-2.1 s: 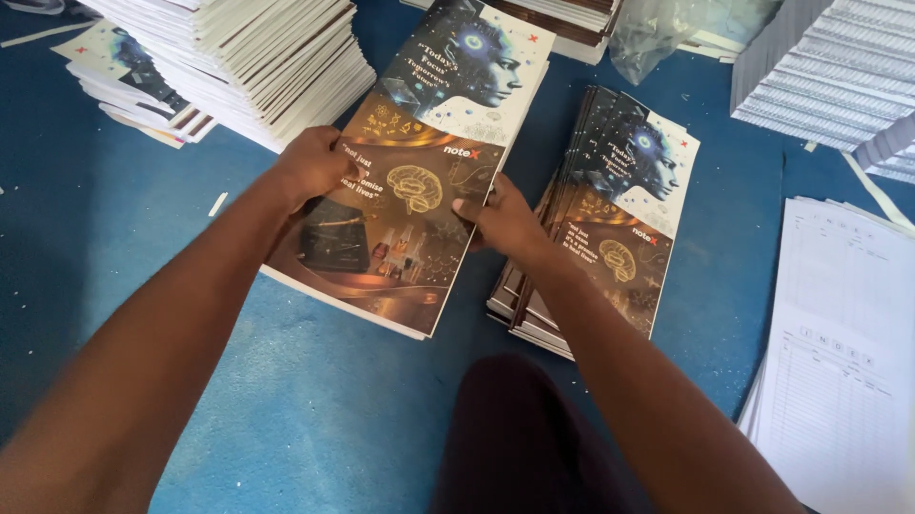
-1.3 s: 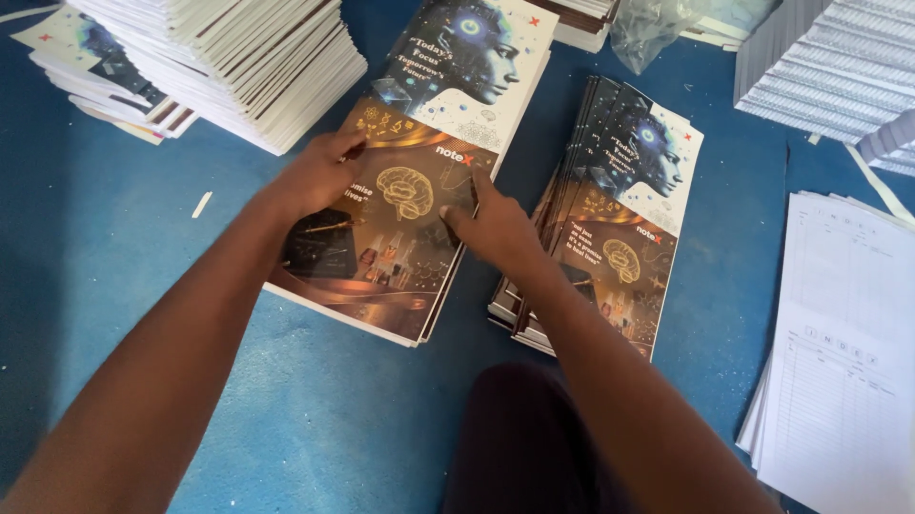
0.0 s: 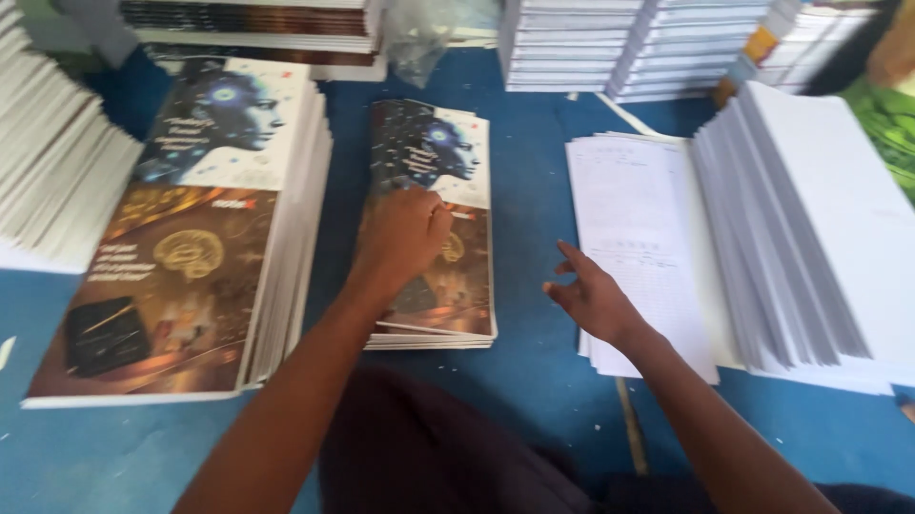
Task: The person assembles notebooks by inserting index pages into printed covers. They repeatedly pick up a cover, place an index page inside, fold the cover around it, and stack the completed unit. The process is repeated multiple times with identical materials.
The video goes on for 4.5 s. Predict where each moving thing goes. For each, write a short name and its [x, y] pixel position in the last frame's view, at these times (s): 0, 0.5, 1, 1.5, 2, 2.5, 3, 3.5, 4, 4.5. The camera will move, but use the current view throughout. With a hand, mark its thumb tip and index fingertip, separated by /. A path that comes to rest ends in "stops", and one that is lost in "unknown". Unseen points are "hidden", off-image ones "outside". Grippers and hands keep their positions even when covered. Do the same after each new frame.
folded white index sheet: [640, 257] [640, 257] [633, 246] [634, 245] [596, 230] [593, 240] [596, 244] [604, 251] [624, 245] [624, 245]
left hand: [444, 208]/[438, 214] [581, 294]/[583, 285] [593, 349]/[603, 324] [601, 349]/[603, 308] [570, 271]/[553, 269] [517, 277]/[508, 255] [502, 287]/[473, 258] [514, 275]/[508, 265] [596, 277]/[593, 279] [676, 299]/[670, 300]
right hand: [548, 287]/[563, 243] [676, 349]/[706, 320] [641, 356]/[710, 359] [641, 350]/[674, 326] [595, 346]/[586, 316] [610, 347]/[623, 316] [609, 352]/[621, 322] [638, 326]/[655, 294] [810, 292]/[852, 257] [837, 287]/[855, 270]

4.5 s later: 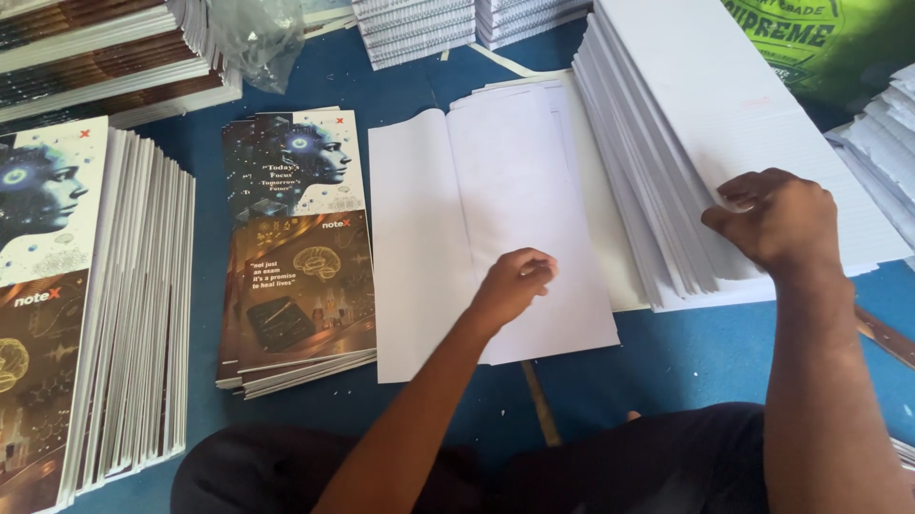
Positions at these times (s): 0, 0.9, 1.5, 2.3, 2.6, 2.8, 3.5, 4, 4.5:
folded white index sheet: [472, 236] [472, 236] [472, 236] [472, 236] [472, 236] [472, 236] [445, 237] [438, 238] [456, 217]
folded bundle of ruled pages: [732, 126] [705, 142] [655, 158] [624, 172] [593, 186] [575, 189] [560, 202] [545, 216] [537, 231]
left hand: [553, 269]/[554, 268] [660, 227]/[664, 228] [589, 251]/[589, 244] [537, 266]/[543, 249] [507, 279]/[515, 260] [458, 265]/[466, 272] [380, 322]/[352, 290] [377, 273]/[376, 245] [484, 294]/[492, 260]
right hand: [708, 215]/[725, 191] [735, 176]/[786, 182] [691, 190]/[735, 205] [669, 177]/[673, 185] [632, 197]/[639, 169] [609, 194]/[608, 170] [593, 212]/[596, 186] [574, 224]/[577, 199] [548, 240]/[553, 223]

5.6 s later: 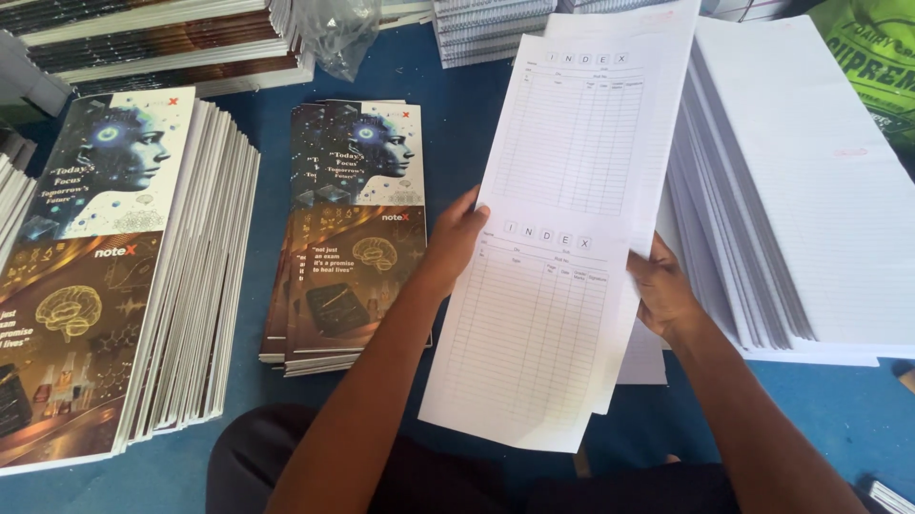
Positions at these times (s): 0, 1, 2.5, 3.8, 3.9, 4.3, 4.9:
folded white index sheet: [550, 240] [554, 227] [549, 230] [571, 220] [575, 218] [579, 274] [582, 270]
left hand: [486, 207]/[485, 188] [483, 192]/[485, 170] [498, 201]/[503, 203] [523, 199]/[527, 199] [524, 200]/[528, 199] [525, 305]/[520, 290] [527, 302]/[519, 290]
right hand: [611, 251]/[608, 219] [597, 260]/[587, 233] [587, 267]/[580, 243] [600, 247]/[607, 221] [604, 242]/[609, 218] [606, 279]/[616, 278] [606, 284]/[616, 280]

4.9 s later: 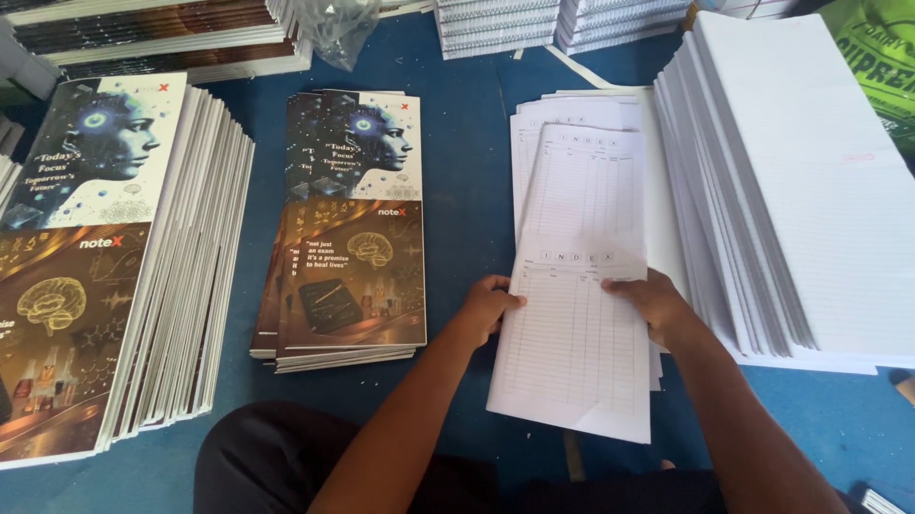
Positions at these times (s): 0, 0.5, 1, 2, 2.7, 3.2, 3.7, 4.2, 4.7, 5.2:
folded white index sheet: [580, 268] [575, 266] [575, 263] [572, 268] [602, 251] [646, 233] [608, 238] [616, 233] [639, 208] [624, 206]
printed noteX cover: [360, 210] [360, 210] [360, 210] [353, 210] [421, 205] [483, 218] [490, 221] [529, 240] [542, 232] [525, 231]
left hand: [523, 299]/[515, 286] [521, 303]/[512, 287] [473, 286]/[459, 272] [409, 303]/[401, 260] [455, 273]/[406, 218] [541, 316]/[510, 260] [546, 315]/[535, 266] [586, 358]/[585, 307] [489, 243]/[450, 207] [457, 240]/[449, 214]
right hand: [604, 283]/[614, 279] [594, 285]/[601, 281] [603, 281]/[613, 263] [599, 288]/[609, 269] [632, 272]/[641, 244] [682, 260]/[697, 239] [629, 266]/[640, 242] [600, 275]/[602, 256] [610, 264]/[609, 245] [592, 272]/[594, 248]

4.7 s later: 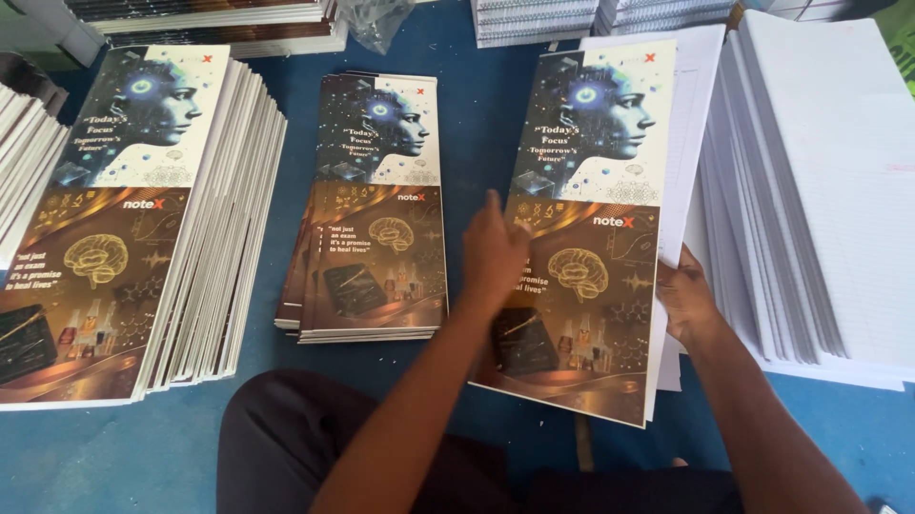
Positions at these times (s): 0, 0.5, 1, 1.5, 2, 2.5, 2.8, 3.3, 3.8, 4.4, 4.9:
printed noteX cover: [583, 214] [568, 211] [572, 213] [576, 213] [588, 211] [595, 204] [590, 210] [572, 231] [564, 246] [569, 241] [559, 234]
left hand: [526, 223]/[490, 185] [495, 218]/[486, 192] [495, 217]/[490, 190] [499, 218]/[493, 191] [507, 220]/[503, 193] [520, 220]/[508, 185] [523, 220]/[515, 181] [516, 245]/[502, 215] [512, 253]/[506, 228] [522, 289]/[500, 255] [502, 284]/[484, 238]
right hand: [643, 253]/[643, 235] [626, 259]/[628, 237] [619, 265]/[620, 246] [624, 270]/[623, 243] [633, 281]/[654, 259] [637, 281]/[656, 259] [639, 272]/[651, 258] [618, 284]/[624, 247] [610, 275]/[608, 282] [607, 279]/[600, 269] [609, 277]/[602, 276]

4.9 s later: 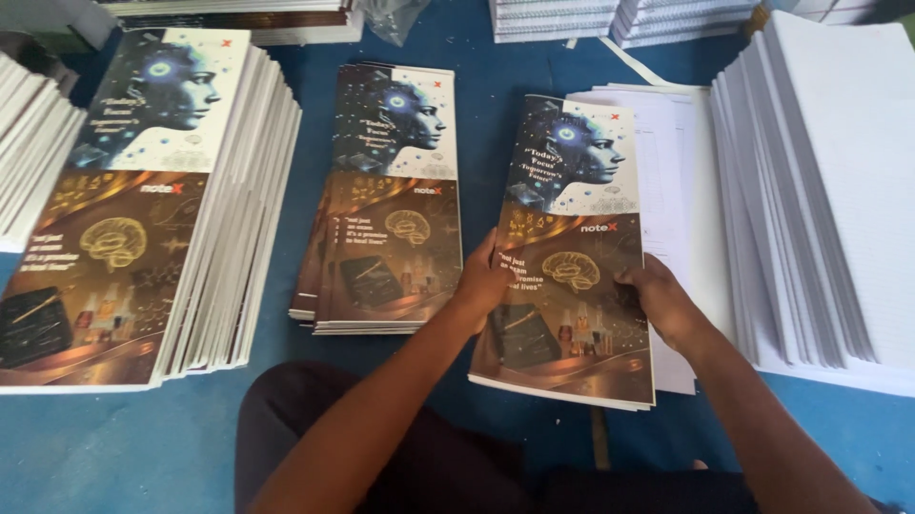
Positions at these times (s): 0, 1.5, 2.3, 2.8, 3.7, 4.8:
printed noteX cover: [569, 228] [190, 205] [186, 196] [162, 168] stops
folded white index sheet: [658, 217] [658, 217] [658, 217] [658, 217] [619, 221] [575, 209]
left hand: [513, 278]/[495, 231] [79, 267]/[45, 213] [87, 245]/[71, 218] [298, 188]/[305, 160] [566, 330]/[579, 303] [557, 257]/[547, 256]
right hand: [621, 273]/[614, 271] [195, 258]/[208, 235] [186, 252]/[219, 219] [401, 231]/[418, 203] [605, 331]/[686, 326] [557, 329]/[567, 272]

